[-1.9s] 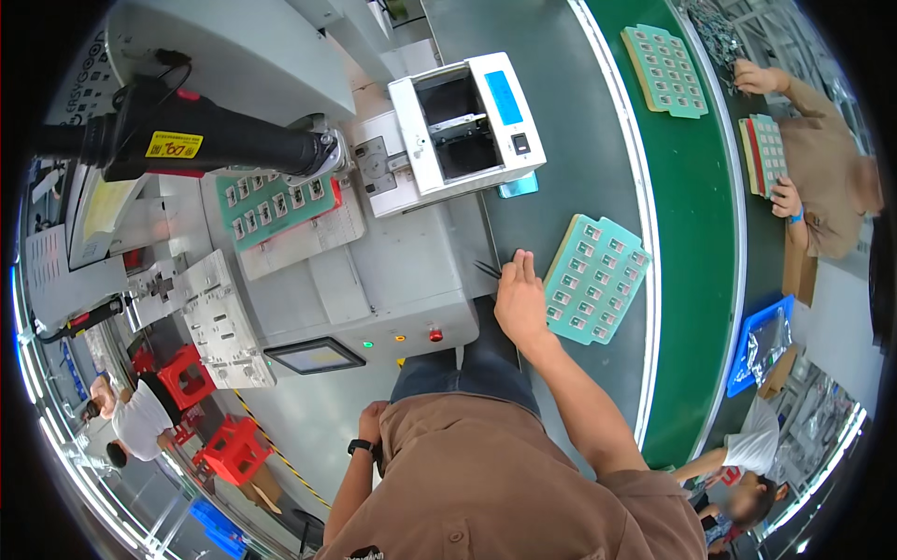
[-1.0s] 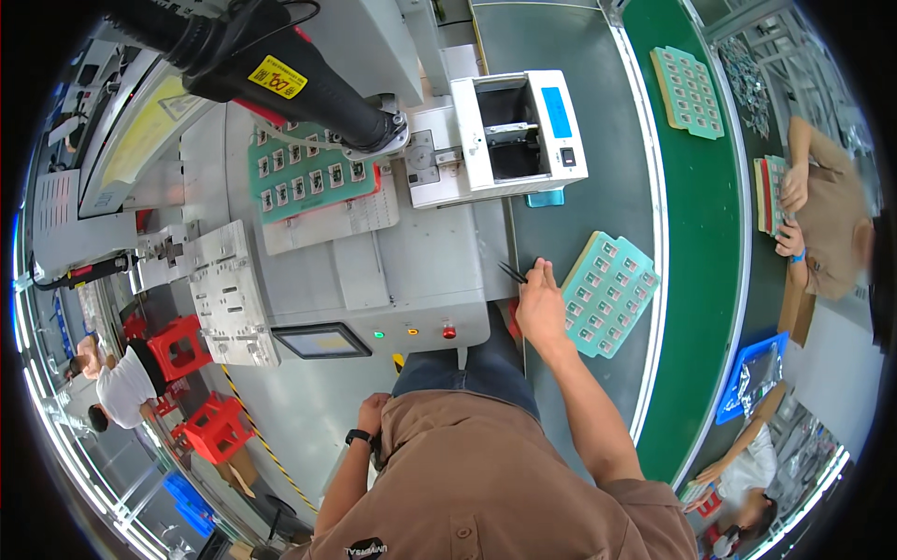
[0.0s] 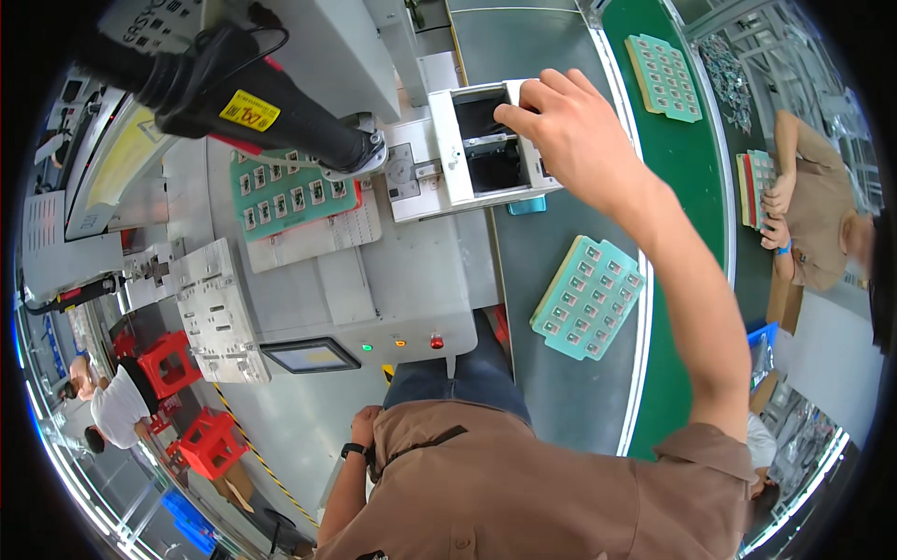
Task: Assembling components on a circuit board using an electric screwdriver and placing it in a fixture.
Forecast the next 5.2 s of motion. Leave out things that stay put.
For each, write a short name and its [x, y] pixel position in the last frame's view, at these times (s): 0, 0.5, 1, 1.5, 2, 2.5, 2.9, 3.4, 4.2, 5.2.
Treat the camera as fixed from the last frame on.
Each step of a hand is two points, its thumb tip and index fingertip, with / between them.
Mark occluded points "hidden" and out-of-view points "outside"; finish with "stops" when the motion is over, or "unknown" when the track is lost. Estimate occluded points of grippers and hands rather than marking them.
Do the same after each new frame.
black tweezers: hidden hidden hidden [535, 129] [580, 266] [492, 345] [532, 305] [536, 216] [552, 233] [559, 253]
left hand: [378, 409]/[380, 409] [375, 413]/[377, 413] [370, 422]/[373, 423] [371, 414]/[373, 413] [366, 407]/[369, 405] [369, 406]/[373, 406] [372, 411]/[373, 407] [374, 410]/[370, 404] [373, 431]/[371, 425] [368, 436]/[367, 434]
right hand: [542, 123]/[518, 113] [508, 124]/[514, 130] [513, 126]/[503, 120] [571, 135]/[561, 117] [590, 287]/[594, 269] [486, 352]/[496, 343] [531, 323]/[536, 309] [546, 208]/[544, 172] [540, 219]/[542, 190] [539, 247]/[546, 222]

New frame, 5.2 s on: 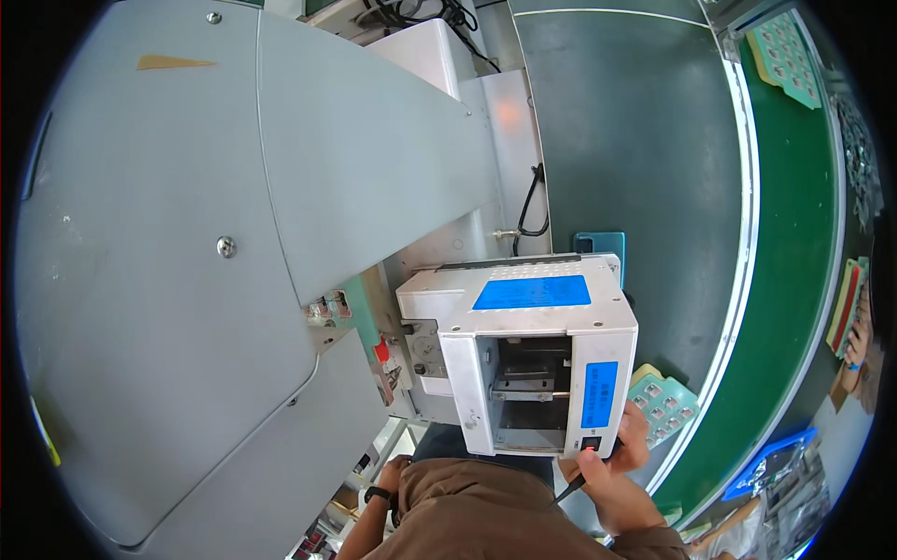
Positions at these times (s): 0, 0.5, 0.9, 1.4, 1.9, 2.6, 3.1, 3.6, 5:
black tweezers: [576, 483] [578, 484] [688, 422] hidden hidden hidden hidden hidden [497, 400]
left hand: [409, 462]/[409, 457] [408, 461]/[413, 459] [406, 449]/[410, 446] [413, 447]/[418, 442] [416, 452]/[421, 447] [415, 453]/[421, 449] [415, 456]/[419, 450] [422, 447]/[427, 443] unknown
right hand: [572, 444]/[575, 456] [576, 442]/[578, 452] [679, 449]/[693, 379] [566, 413]/[583, 397] [585, 368]/[609, 362] [550, 367]/[565, 347] [550, 360]/[560, 337] [593, 386]/[609, 380] [490, 420]/[503, 413]

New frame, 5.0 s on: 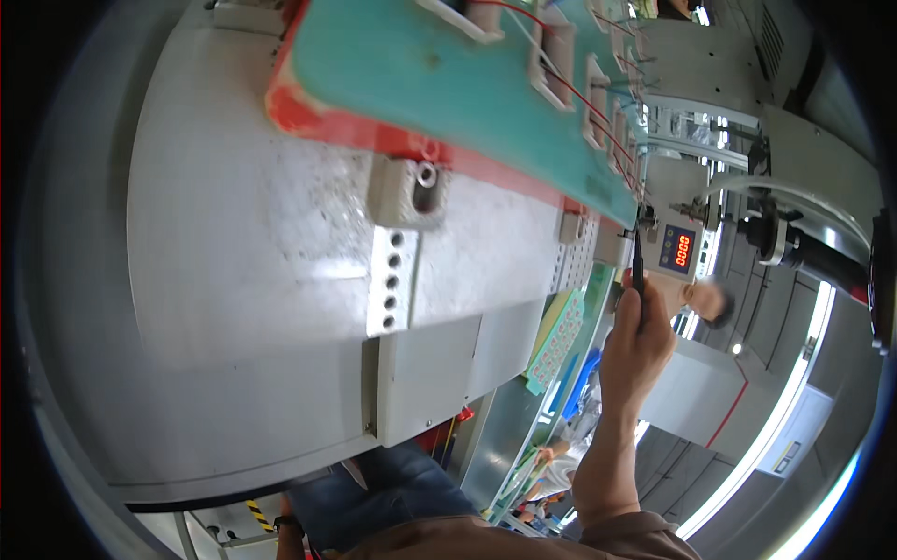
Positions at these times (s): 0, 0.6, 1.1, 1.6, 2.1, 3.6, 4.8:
black tweezers: [638, 269] [644, 276] [657, 260] [641, 255] [649, 300] [667, 189] hidden
right hand: [638, 292]/[634, 285] [635, 298]/[624, 304] [654, 291]/[642, 306] [644, 274]/[638, 303] [665, 328]/[655, 324] [696, 164]/[670, 163] [738, 253]/[736, 242]

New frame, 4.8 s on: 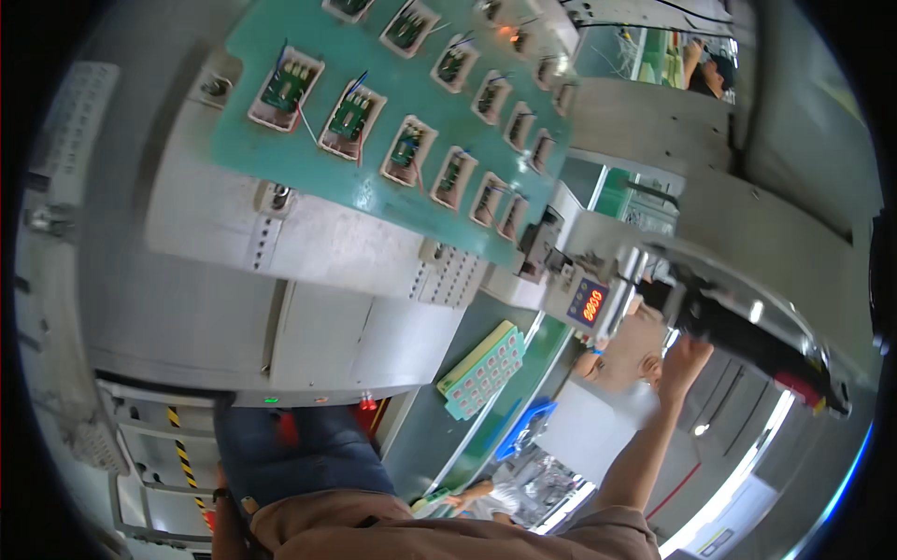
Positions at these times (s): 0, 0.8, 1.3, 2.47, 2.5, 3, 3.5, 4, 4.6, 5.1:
black tweezers: hidden [389, 472] [380, 459] [371, 448] [371, 448] [372, 445] [371, 447] [375, 451] [443, 441] [443, 441]
left hand: [225, 456]/[230, 453] [181, 410]/[176, 407] [192, 382]/[188, 378] [195, 399]/[189, 389] [194, 399]/[189, 390] [191, 393]/[186, 383] [191, 392]/[185, 382] [264, 416]/[259, 403] [422, 412]/[414, 408] [430, 399]/[427, 396]
right hand: [685, 322]/[686, 311] [389, 481]/[390, 476] [375, 467]/[376, 461] [369, 457]/[369, 451] [369, 457]/[369, 451] [370, 456]/[370, 449] [371, 457]/[371, 450] [369, 460]/[367, 454] [394, 467]/[407, 462] [406, 478]/[416, 469]

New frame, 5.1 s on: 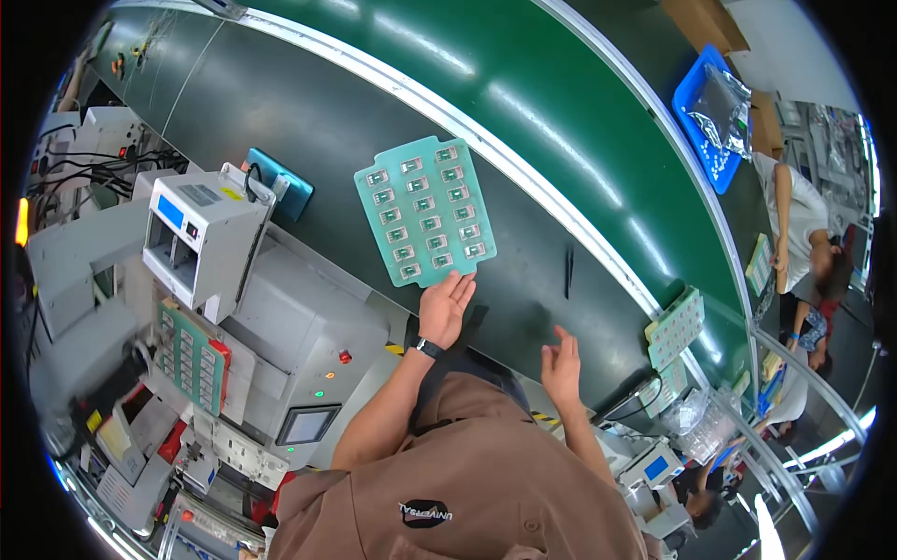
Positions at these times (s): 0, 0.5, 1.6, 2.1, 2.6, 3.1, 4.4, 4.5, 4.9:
green circuit board fixture tray: [425, 211] [427, 214] [580, 456] [545, 500] [550, 402] [573, 349] [594, 361] stops
left hand: [455, 273]/[463, 266] [451, 273]/[456, 266] [565, 431]/[558, 422] [545, 485]/[543, 474] [512, 381]/[514, 375] [533, 323]/[531, 320] [536, 516]/[537, 511] [536, 515]/[537, 510] [546, 520]/[549, 516]
right hand: [550, 348]/[558, 327] [426, 165]/[411, 152] [580, 476]/[583, 467] [537, 518]/[538, 513] [560, 425]/[563, 420] [581, 376]/[584, 372] [492, 537]/[492, 535] [493, 534]/[492, 532] [516, 547]/[518, 542]

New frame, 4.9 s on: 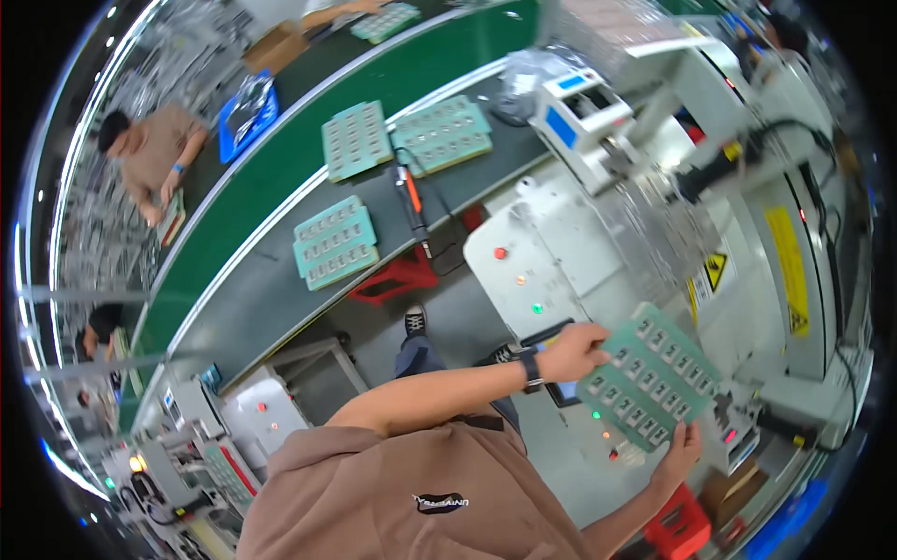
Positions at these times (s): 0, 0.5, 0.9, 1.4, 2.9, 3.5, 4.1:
green circuit board fixture tray: [649, 378] [306, 304] [265, 329] [252, 298] stops
green circuit board fixture tray: [356, 140] [356, 140] [356, 140] [356, 140] [529, 321] [665, 400] [672, 395]
left hand: [601, 357]/[598, 346] [280, 340]/[285, 333] [248, 356]/[253, 351] [291, 248]/[297, 237] [465, 300]/[467, 297] [630, 361]/[626, 359] [632, 352]/[628, 351]
right hand: [680, 422]/[682, 411] [339, 293]/[339, 283] [280, 311]/[284, 306] [340, 132]/[339, 122] [574, 366]/[578, 354] [664, 430]/[663, 425] [665, 427]/[661, 426]

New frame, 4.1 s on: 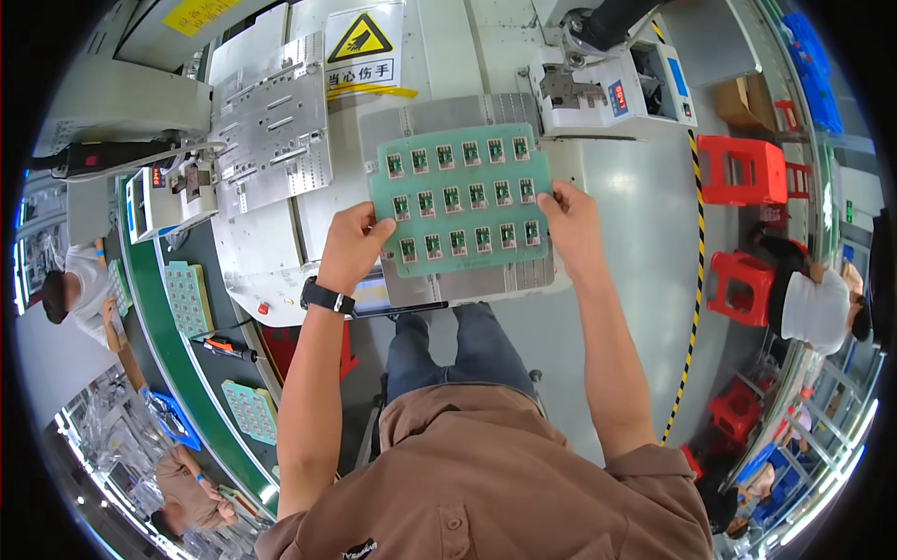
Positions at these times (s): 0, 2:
green circuit board fixture tray: [461, 199] [334, 246]
left hand: [390, 223]/[392, 222] [373, 421]/[376, 416]
right hand: [543, 196]/[540, 199] [373, 380]/[366, 378]

